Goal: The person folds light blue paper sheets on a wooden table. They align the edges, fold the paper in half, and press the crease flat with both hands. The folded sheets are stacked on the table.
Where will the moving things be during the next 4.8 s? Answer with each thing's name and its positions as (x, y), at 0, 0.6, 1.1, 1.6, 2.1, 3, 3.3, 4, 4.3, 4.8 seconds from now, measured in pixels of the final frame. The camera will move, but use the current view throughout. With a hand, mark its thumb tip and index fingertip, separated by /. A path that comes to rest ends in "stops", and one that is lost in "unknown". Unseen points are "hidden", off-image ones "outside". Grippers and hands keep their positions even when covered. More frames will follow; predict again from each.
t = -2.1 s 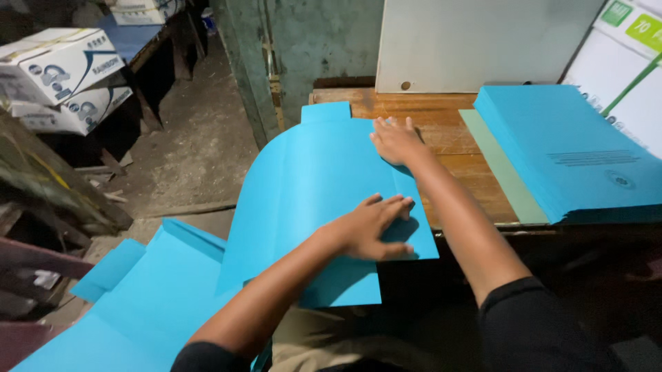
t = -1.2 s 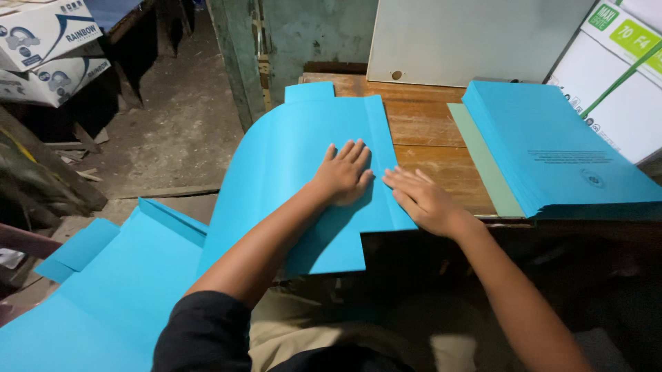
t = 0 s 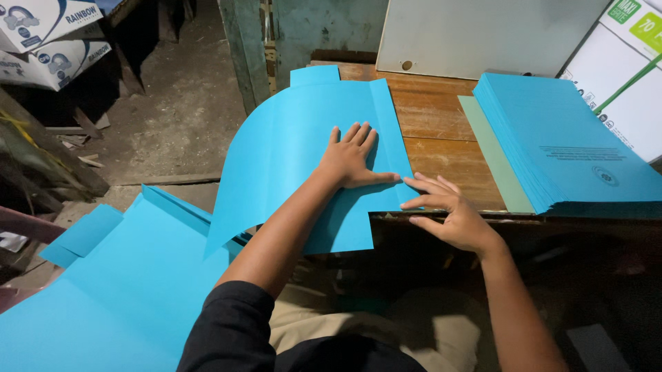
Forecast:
light blue paper folder: (305, 160) (308, 160) (301, 153) (297, 161) (261, 174) (52, 343) (33, 352) (190, 259) stops
light blue paper folder: (567, 136) (567, 136) (567, 136) (567, 136) (567, 136) (567, 136) (567, 136) (567, 136) (585, 135) (407, 123)
left hand: (399, 179)/(375, 132) (399, 179)/(376, 132) (377, 161)/(379, 140) (260, 159)/(248, 168) (215, 191)/(219, 199) outside outside (416, 131)/(415, 118) (452, 158)/(447, 138) (434, 153)/(439, 135)
right hand: (409, 221)/(400, 210) (408, 212)/(403, 196) (385, 151)/(412, 150) (386, 157)/(411, 153) (392, 152)/(403, 134) (196, 231)/(182, 212) (200, 246)/(190, 223) (419, 141)/(422, 118) (504, 149)/(531, 143) (453, 164)/(449, 160)

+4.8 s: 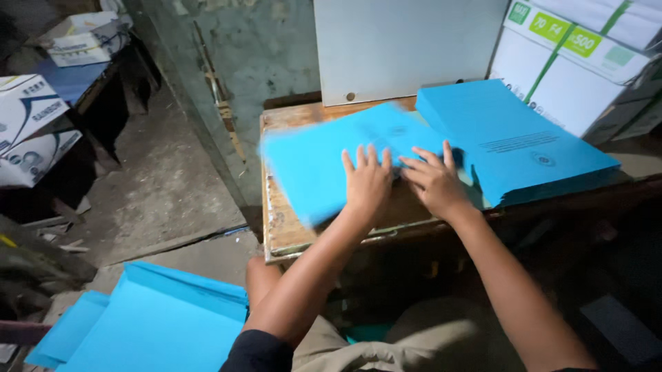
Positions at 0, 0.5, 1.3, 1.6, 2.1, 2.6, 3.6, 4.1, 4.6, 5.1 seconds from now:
light blue paper folder: (346, 155) (313, 180) (348, 189) (319, 166) (307, 169) (310, 169) (303, 173) (305, 174) (309, 181) (317, 180)
left hand: (386, 173)/(387, 155) (370, 189)/(368, 191) (330, 161)/(336, 125) (286, 145)/(283, 125) (312, 191)/(294, 169) (318, 203)/(293, 169) (297, 266)/(297, 210) (310, 258)/(302, 214) (360, 240)/(363, 215) (316, 211)/(309, 189)
right hand: (405, 178)/(401, 176) (408, 174)/(406, 170) (401, 185)/(396, 175) (399, 186)/(396, 177) (395, 185)/(394, 177) (395, 186)/(395, 177) (396, 186)/(397, 178) (398, 186)/(397, 178) (399, 179)/(414, 184) (420, 169)/(438, 184)

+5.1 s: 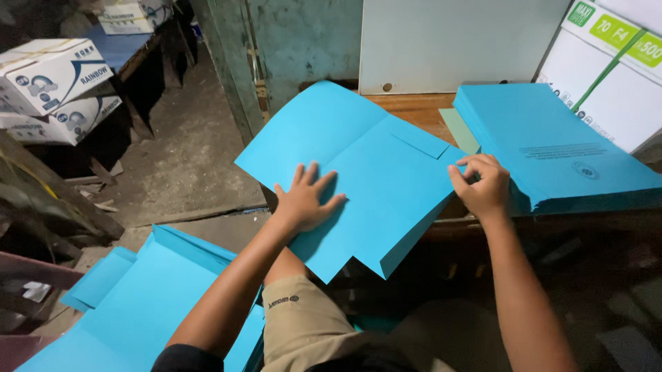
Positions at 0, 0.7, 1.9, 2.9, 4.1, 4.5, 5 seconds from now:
light blue paper folder: (346, 165) (339, 174) (323, 190) (324, 203) (316, 217) stops
left hand: (341, 197)/(336, 175) (372, 230)/(361, 192) (396, 274)/(415, 218) (384, 304)/(417, 234) (399, 191)/(387, 156) (394, 179)/(381, 154) (399, 180)/(380, 150)
right hand: (451, 168)/(468, 185) (456, 165)/(459, 145) (415, 152)/(416, 141) (411, 183)/(407, 173) (398, 152)/(393, 138) (391, 165)/(390, 156) (407, 175)/(417, 162)

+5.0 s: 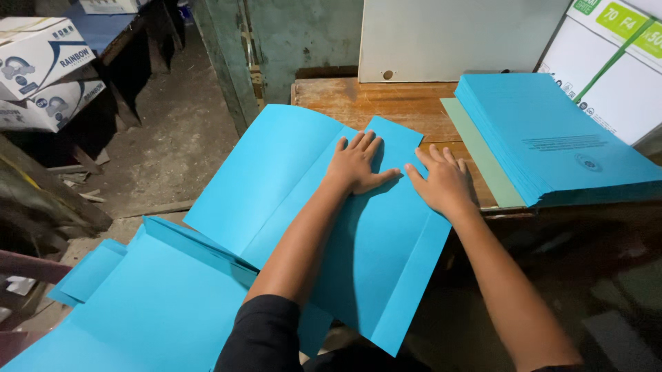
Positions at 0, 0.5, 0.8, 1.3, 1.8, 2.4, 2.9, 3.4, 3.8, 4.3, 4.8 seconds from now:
light blue paper folder: (316, 207) (319, 207) (316, 200) (325, 186) (333, 190) (75, 288) outside (169, 299) stops
left hand: (400, 171)/(380, 140) (374, 242)/(375, 189) (383, 228)/(375, 180) (383, 189)/(366, 159) (252, 188)/(253, 192) (57, 294)/(15, 299) outside (138, 314)/(77, 303) (386, 198)/(374, 148) (423, 200)/(427, 152) (427, 198)/(425, 152)
right hand: (408, 166)/(417, 152) (405, 164)/(417, 153) (415, 170)/(434, 150) (438, 221)/(455, 199) (441, 219)/(442, 202) (313, 194)/(306, 177) (201, 273)/(189, 270) (202, 261)/(182, 236) (400, 171)/(409, 142) (509, 160)/(520, 155) (523, 162)/(530, 162)

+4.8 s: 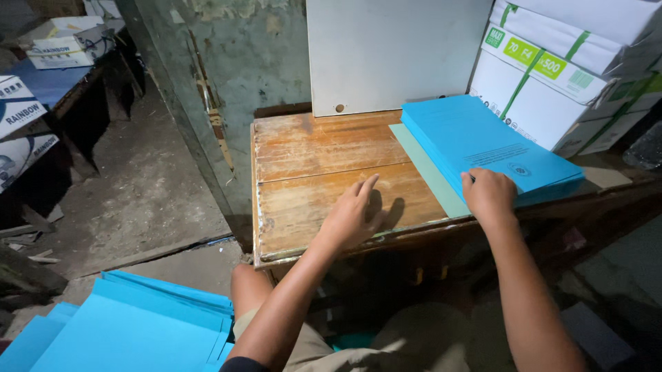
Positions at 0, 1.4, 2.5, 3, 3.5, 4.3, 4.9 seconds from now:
light blue paper folder: (488, 143) (309, 179) (311, 181) (314, 180) stops
left hand: (384, 217)/(376, 176) (348, 202)/(360, 183) (301, 198)/(268, 175) (304, 198)/(271, 176) (302, 197)/(270, 174) (287, 213)/(290, 201) (259, 269)/(271, 243)
right hand: (463, 175)/(469, 175) (398, 182)/(402, 176) (378, 202)/(396, 171) (381, 173)/(394, 160) (384, 171)/(395, 160) (355, 183)/(367, 170) (356, 186)/(369, 171)

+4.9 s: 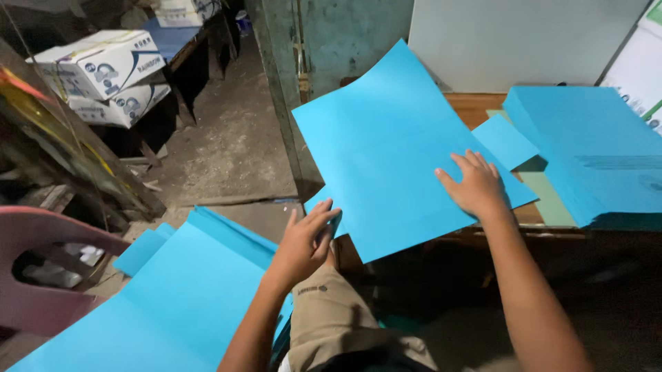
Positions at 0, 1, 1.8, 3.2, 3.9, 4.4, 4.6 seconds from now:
light blue paper folder: (398, 155) (398, 165) (407, 145) (401, 148) (406, 139) (399, 145) (397, 146)
left hand: (327, 234)/(342, 211) (379, 240)/(362, 212) (387, 244)/(366, 186) (399, 244)/(367, 185) (421, 237)/(412, 199) (382, 211)/(360, 177) (382, 213)/(361, 179)
right hand: (436, 172)/(453, 158) (436, 253)/(453, 252) (377, 229)/(377, 199) (449, 179)/(471, 161) (454, 178)/(480, 161) (451, 175)/(477, 157) (437, 144)/(468, 134)

